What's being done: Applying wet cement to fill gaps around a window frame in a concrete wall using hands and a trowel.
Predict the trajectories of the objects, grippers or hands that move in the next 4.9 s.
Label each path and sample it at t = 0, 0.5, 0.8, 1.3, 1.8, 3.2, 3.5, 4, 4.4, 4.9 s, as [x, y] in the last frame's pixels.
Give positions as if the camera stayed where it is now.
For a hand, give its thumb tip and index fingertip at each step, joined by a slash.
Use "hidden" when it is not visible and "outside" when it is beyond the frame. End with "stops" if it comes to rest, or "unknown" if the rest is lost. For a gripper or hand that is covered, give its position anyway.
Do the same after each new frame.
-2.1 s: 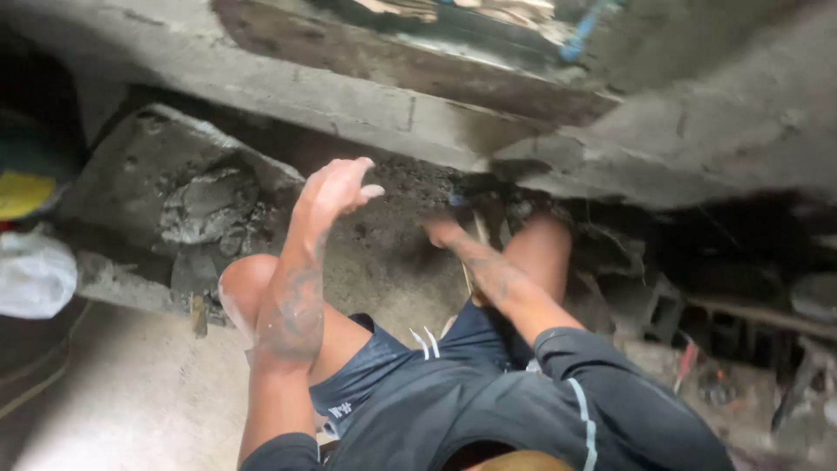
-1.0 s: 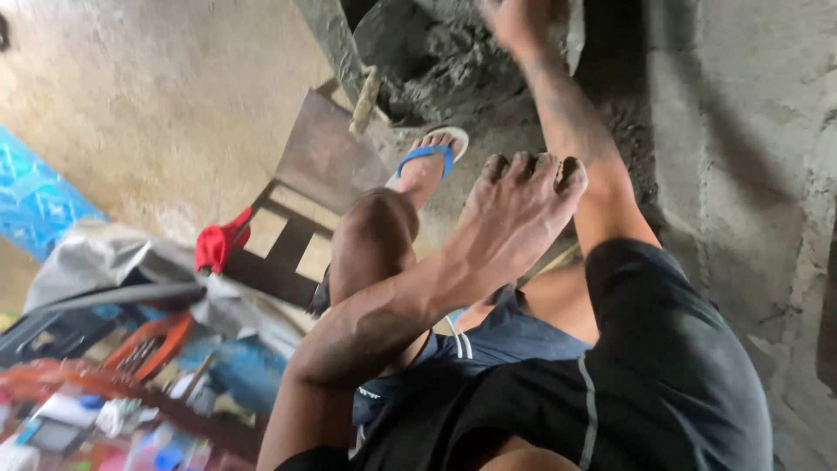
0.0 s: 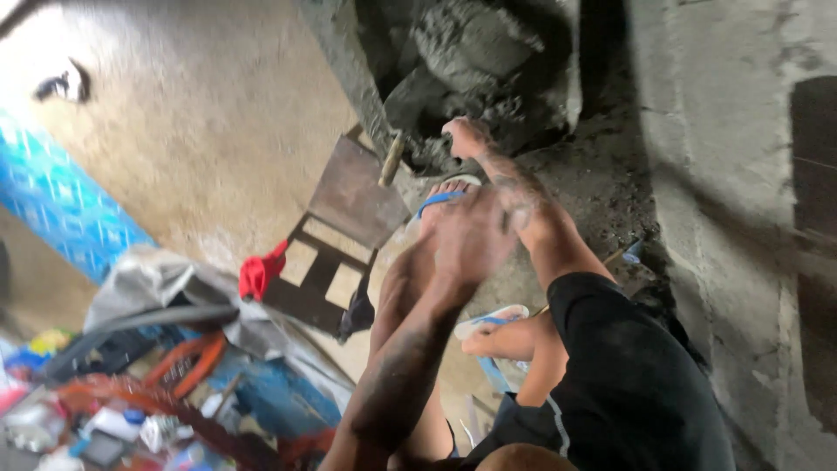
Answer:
lump of wet cement: [464, 127] [526, 246] hidden hidden outside outside outside outside outside outside
left hand: [518, 213]/[506, 201] [672, 230]/[636, 196] unknown
right hand: [451, 146]/[442, 134] [482, 239]/[526, 183] unknown

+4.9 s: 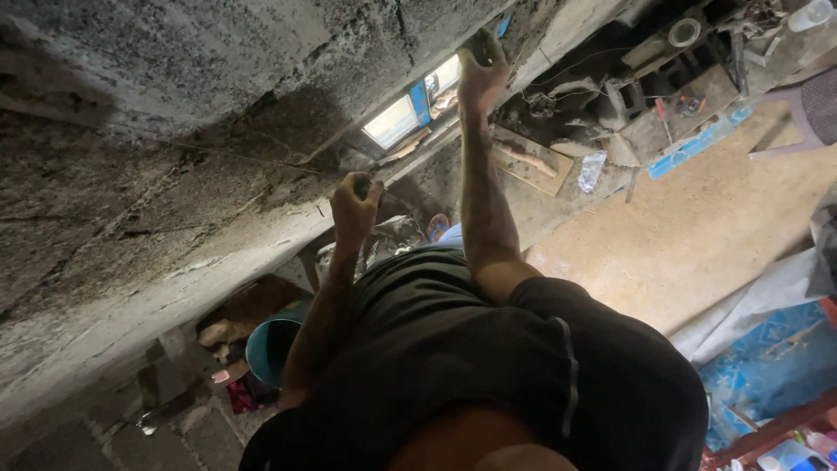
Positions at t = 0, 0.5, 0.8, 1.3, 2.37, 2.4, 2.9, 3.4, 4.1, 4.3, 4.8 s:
lump of wet cement: [483, 48] [477, 51] [479, 54] [495, 54] [484, 45] [484, 45] [498, 38] [472, 57] [468, 60] [479, 59] [475, 52]
left hand: [381, 181]/[374, 180] [383, 181]/[374, 178] [381, 183]/[372, 179] [383, 186]/[376, 184] [378, 194]/[371, 193] [378, 194]/[372, 194] [379, 192]/[371, 199] [379, 193]/[374, 190] [378, 197]/[374, 192] stops
right hand: [466, 49]/[481, 25] [470, 53]/[492, 36] [466, 47]/[475, 34] [476, 54]/[489, 38] [477, 32]/[480, 26] [477, 34]/[476, 28] [479, 28]/[502, 13] [458, 57]/[484, 29] [459, 49]/[469, 38] [458, 47]/[456, 49] [450, 52]/[504, 33]

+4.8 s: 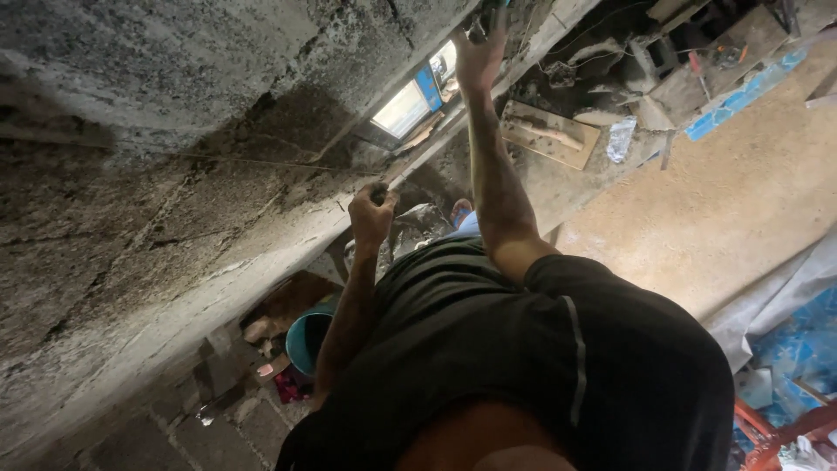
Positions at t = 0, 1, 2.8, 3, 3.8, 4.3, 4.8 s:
lump of wet cement: [479, 26] [463, 47] [407, 180] [418, 180] [418, 173] [466, 138] [373, 148]
left hand: [394, 191]/[389, 186] [393, 192]/[387, 188] [401, 177]/[395, 168] [419, 179]/[414, 172] [402, 166]/[414, 155] [441, 136]/[451, 120] [378, 141]/[369, 144]
right hand: [452, 29]/[508, 1] [455, 36]/[467, 26] [414, 163]/[408, 153] [419, 180]/[418, 175] [421, 184]/[402, 172] [465, 150]/[438, 140] [500, 95]/[495, 85]

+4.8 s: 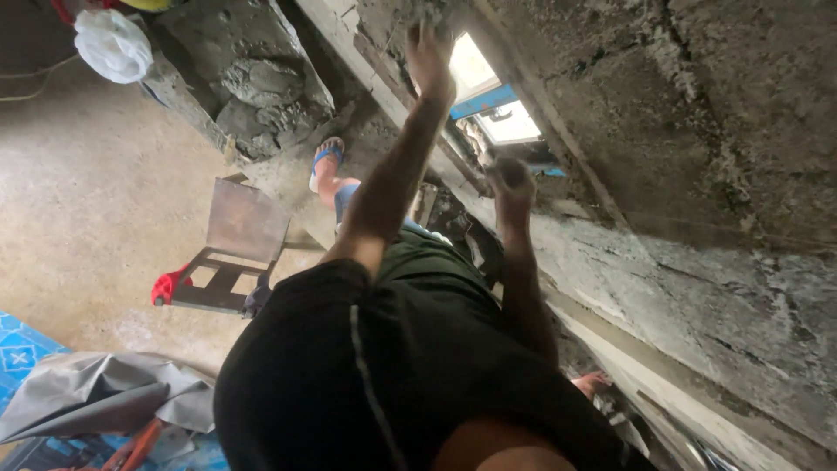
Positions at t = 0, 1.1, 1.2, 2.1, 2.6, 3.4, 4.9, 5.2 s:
lump of wet cement: [429, 26] [457, 8] [458, 5] [447, 10] [445, 3] hidden [443, 8] [442, 11]
left hand: [437, 33]/[434, 21] [454, 17]/outside [456, 13]/outside [456, 4]/outside outside/[470, 0] [458, 8]/outside outside outside
right hand: [487, 167]/[495, 162] [512, 206]/[514, 201] [512, 206]/[514, 200] [513, 212]/[515, 206] [517, 215]/[518, 210] [511, 214]/[519, 209] [527, 219]/[524, 215] [535, 215]/[531, 205]

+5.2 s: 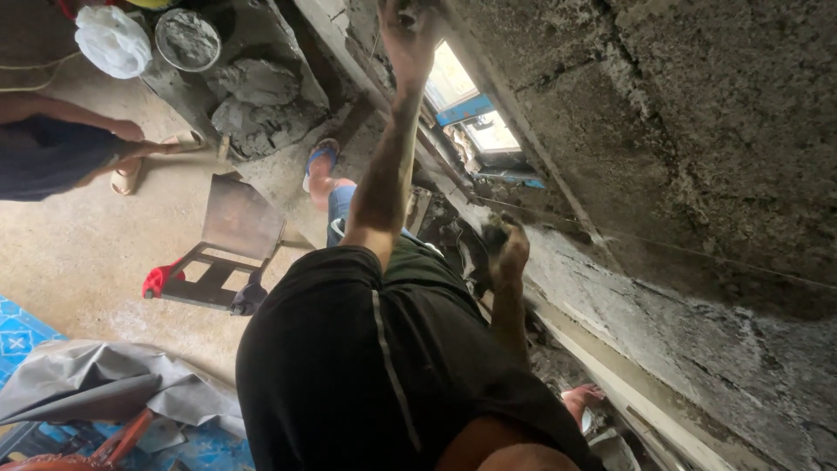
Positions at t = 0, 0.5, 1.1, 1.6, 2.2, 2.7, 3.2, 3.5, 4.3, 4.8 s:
lump of wet cement: [411, 16] [436, 154] [448, 29] hidden hidden hidden hidden hidden hidden hidden
left hand: [424, 2]/outside [439, 126]/[446, 136] [447, 39]/[436, 11] [472, 47]/[438, 7] [486, 69]/[448, 15] [487, 65]/[452, 14] [492, 93]/[469, 39] [477, 98]/[455, 54] [485, 101]/[488, 71] [518, 158]/[536, 141]
right hand: [506, 224]/[502, 214] [455, 158]/[473, 134] [490, 215]/[498, 190] [496, 232]/[509, 212] [495, 231]/[508, 213] [495, 233]/[505, 212] [493, 233]/[506, 214] [491, 232]/[508, 215] [486, 240]/[497, 223] [478, 247]/[489, 233]

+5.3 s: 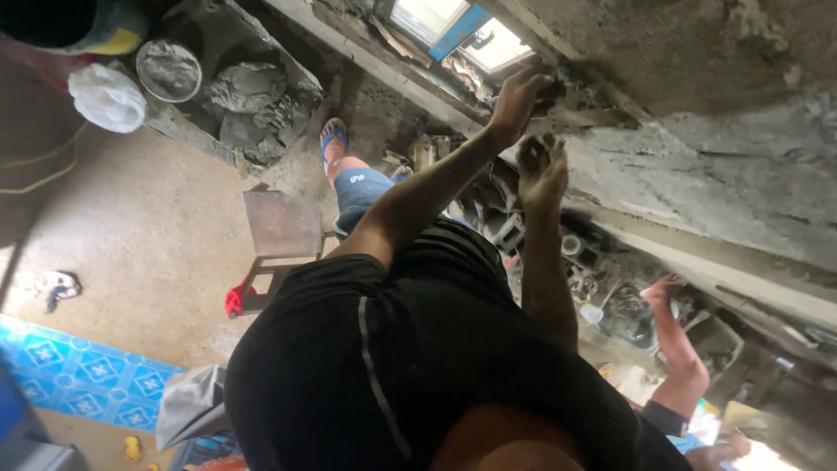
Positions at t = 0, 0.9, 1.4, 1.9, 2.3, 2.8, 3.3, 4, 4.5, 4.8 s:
left hand: [546, 77]/[556, 73] [4, 94]/[22, 87] [121, 40]/[135, 50] [223, 76]/[226, 81] [215, 88]/[214, 89] [259, 136]/[253, 135] [226, 136]/[225, 136] [283, 66]/[280, 62] [283, 64]/[283, 60] [265, 69]/[263, 58]
right hand: [561, 140]/[542, 137] [391, 117]/[389, 119] [325, 117]/[332, 109] [300, 89]/[301, 82] [318, 103]/[317, 99] [300, 87]/[301, 93] [305, 83]/[307, 83] [354, 51]/[351, 50] [349, 42]/[351, 44] unknown

